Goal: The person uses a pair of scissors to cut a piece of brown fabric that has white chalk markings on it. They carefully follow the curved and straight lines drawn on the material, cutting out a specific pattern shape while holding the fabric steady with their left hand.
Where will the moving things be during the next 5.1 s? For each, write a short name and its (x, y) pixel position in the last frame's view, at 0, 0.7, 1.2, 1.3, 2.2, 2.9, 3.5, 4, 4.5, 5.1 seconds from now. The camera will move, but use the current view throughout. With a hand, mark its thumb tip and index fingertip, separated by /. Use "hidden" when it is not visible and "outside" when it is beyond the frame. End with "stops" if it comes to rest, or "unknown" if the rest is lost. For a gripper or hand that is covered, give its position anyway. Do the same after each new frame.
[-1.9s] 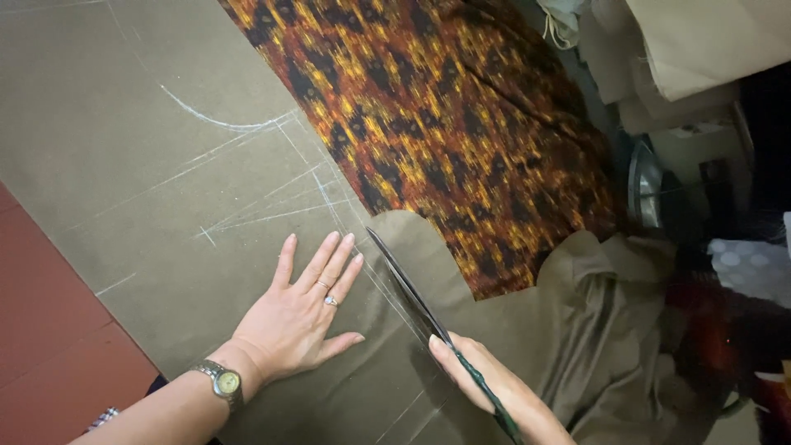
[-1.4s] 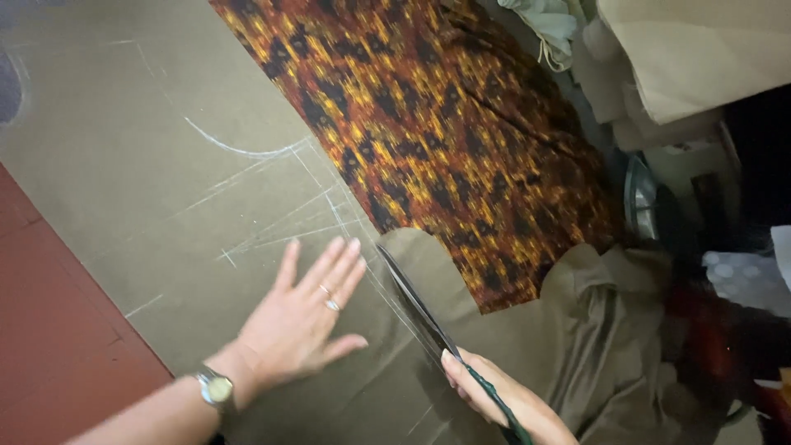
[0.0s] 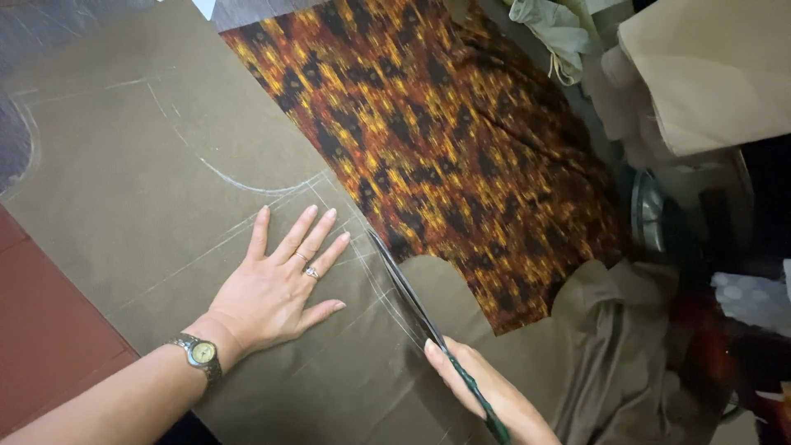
green-handled scissors: (439, 340) (431, 321) (411, 284) (412, 284) (391, 262) (485, 382) outside outside outside outside
chalk-marked brown fabric panel: (260, 290) (257, 297) (242, 292) (244, 291) (246, 289) (248, 267) (298, 289) (297, 284) (279, 309) (279, 309)
narrow brown fabric scrap: hidden hidden hidden hidden hidden hidden hidden hidden (438, 283) (438, 313)
left hand: (344, 308)/(349, 235) (342, 308)/(345, 235) (342, 308)/(332, 225) (342, 307)/(332, 225) (339, 306)/(328, 223) (344, 304)/(335, 225) (330, 392)/(353, 318) (356, 392)/(374, 327) (488, 349)/(497, 312) (487, 340)/(486, 330)
right hand: (421, 350)/(436, 362) (411, 319)/(442, 343) (392, 286)/(418, 312) (388, 286)/(417, 311) (368, 267)/(397, 292) (466, 394)/(488, 419) outside outside outside outside

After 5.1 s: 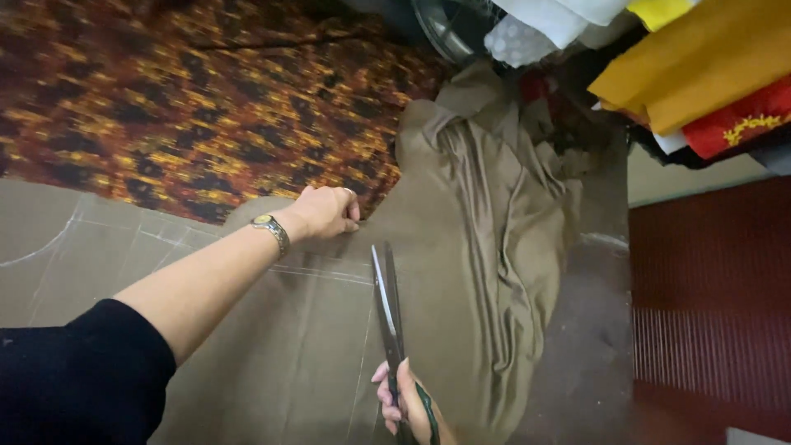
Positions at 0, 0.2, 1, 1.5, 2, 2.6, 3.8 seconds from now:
green-handled scissors: (395, 349) (386, 365) (366, 332) (366, 331) (331, 314) (486, 411) (344, 270)
chalk-marked brown fabric panel: (136, 334) (136, 334) (136, 334) (136, 334) (136, 334) (136, 334) (104, 330)
narrow brown fabric scrap: (328, 237) (323, 241) (332, 244) (288, 162) (76, 89) stops
left hand: (356, 228)/(352, 221) (353, 244)/(340, 225) (345, 238)/(340, 230) (276, 147)/(273, 156) (59, 153)/(10, 103) (196, 242)/(194, 206) outside
right hand: (407, 360)/(374, 380) (397, 378)/(365, 399) (383, 318)/(345, 348) (375, 332)/(354, 366) (328, 335)/(331, 355) (469, 442)/(484, 442) (304, 271)/(328, 265)

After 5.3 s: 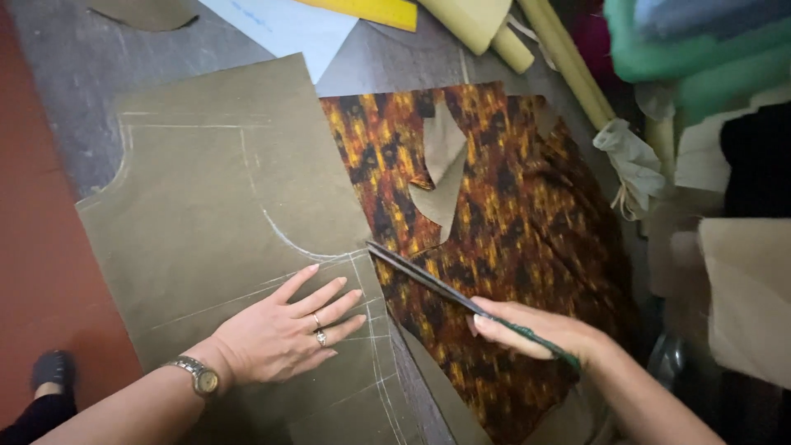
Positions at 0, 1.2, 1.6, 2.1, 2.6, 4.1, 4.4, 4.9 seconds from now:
green-handled scissors: (472, 307) (475, 234) (468, 232) (469, 227) (462, 227) (449, 253) (446, 257) (445, 263)
right hand: (476, 324)/(465, 311) (478, 256)/(467, 228) (473, 254)/(481, 252) (472, 248)/(470, 234) (469, 248)/(495, 237) (450, 274)/(476, 270) (449, 277)/(477, 275) (446, 283)/(474, 284)

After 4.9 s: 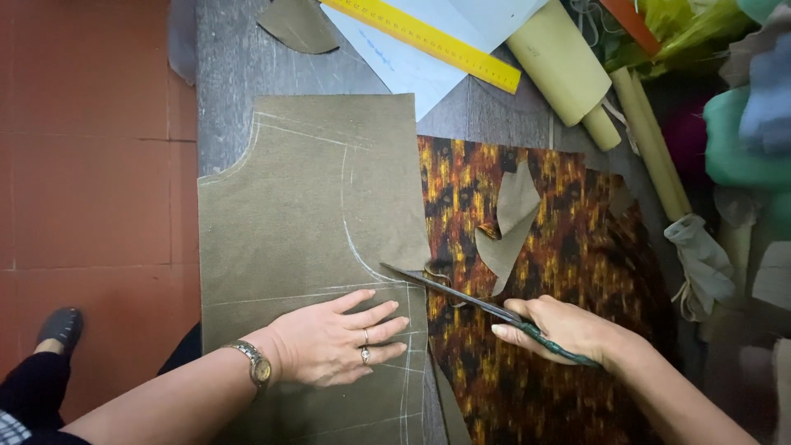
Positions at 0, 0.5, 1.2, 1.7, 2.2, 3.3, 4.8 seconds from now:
green-handled scissors: (494, 311) (485, 321) (467, 334) (461, 328) (457, 324) (467, 342) (432, 342)
chalk-marked brown fabric panel: (313, 340) (315, 343) (304, 333) (307, 296) (308, 316) (311, 331) (303, 324)
left hand: (367, 377)/(401, 349) (369, 377)/(402, 350) (361, 382)/(396, 358) (359, 358)/(388, 325) (336, 249)/(334, 174) (340, 256)/(347, 181) (336, 252)/(344, 176)
right hand: (491, 332)/(519, 340) (479, 341)/(506, 351) (465, 350)/(475, 370) unknown

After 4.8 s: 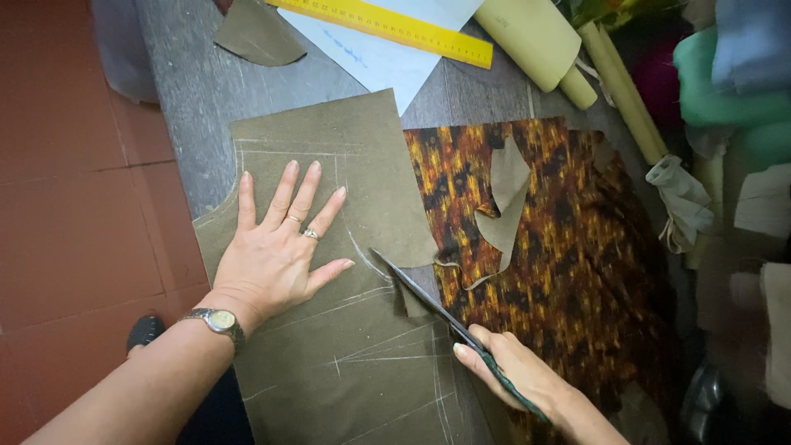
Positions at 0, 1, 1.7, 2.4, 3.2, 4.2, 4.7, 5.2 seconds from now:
green-handled scissors: (457, 328) (443, 334) (426, 333) (411, 340) (392, 311) (360, 269) (357, 261) (377, 275)
chalk-marked brown fabric panel: (336, 340) (331, 339) (328, 339) (321, 330) (320, 318) (314, 294) (305, 291) (304, 286)
left hand: (353, 266)/(346, 190) (347, 255)/(325, 178) (347, 253)/(326, 178) (323, 214)/(325, 142) (321, 207)/(340, 137) (320, 199)/(328, 120) stops
right hand: (455, 348)/(472, 366) (432, 347)/(456, 368) (419, 335)/(429, 360) (423, 399)/(402, 350) (359, 341)/(374, 324) (347, 269)/(330, 302) (338, 262)/(344, 310) (368, 275)/(367, 322)

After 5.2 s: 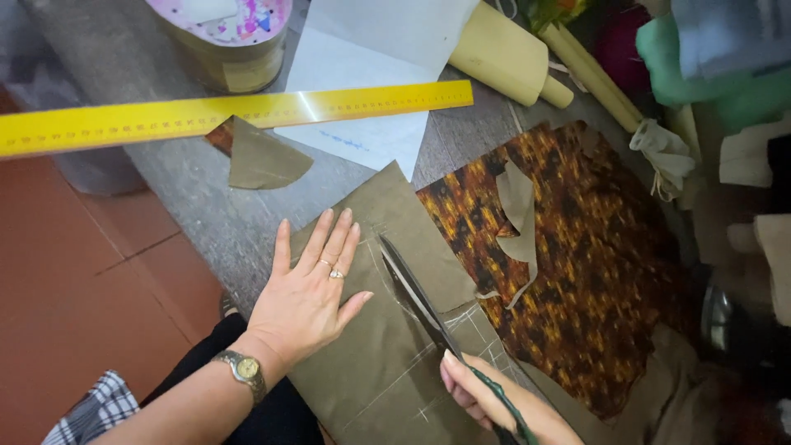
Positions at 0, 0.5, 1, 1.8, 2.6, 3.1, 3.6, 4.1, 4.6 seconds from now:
green-handled scissors: (447, 346) (435, 327) (429, 320) hidden (519, 440) (508, 407) (575, 425) (641, 410) outside
chalk-marked brown fabric panel: (389, 377) (393, 388) (390, 393) (364, 344) (436, 396) (436, 396) (436, 396) (436, 396) (416, 390)
orange patterned fabric with brown backing: (581, 278) (581, 278) (581, 278) (581, 278) (581, 278) (581, 278) (581, 278) (651, 273) (656, 302)
narrow brown fabric scrap: (518, 216) (518, 216) (518, 216) (518, 216) (518, 216) (519, 222) (459, 87) stops
wide curved brown fabric scrap: (426, 247) (426, 247) (426, 247) (426, 247) (418, 261) (458, 202) (440, 42) stops
left hand: (372, 294)/(357, 226) (349, 312)/(340, 248) (347, 319)/(335, 254) (387, 273)/(388, 228) (455, 253)/(451, 246) (509, 213)/(517, 204) (446, 171)/(427, 128) (550, 150)/(555, 138) (358, 380)/(416, 341)
right hand: (441, 350)/(454, 390) (425, 326)/(436, 365) (413, 316)/(430, 354) unknown

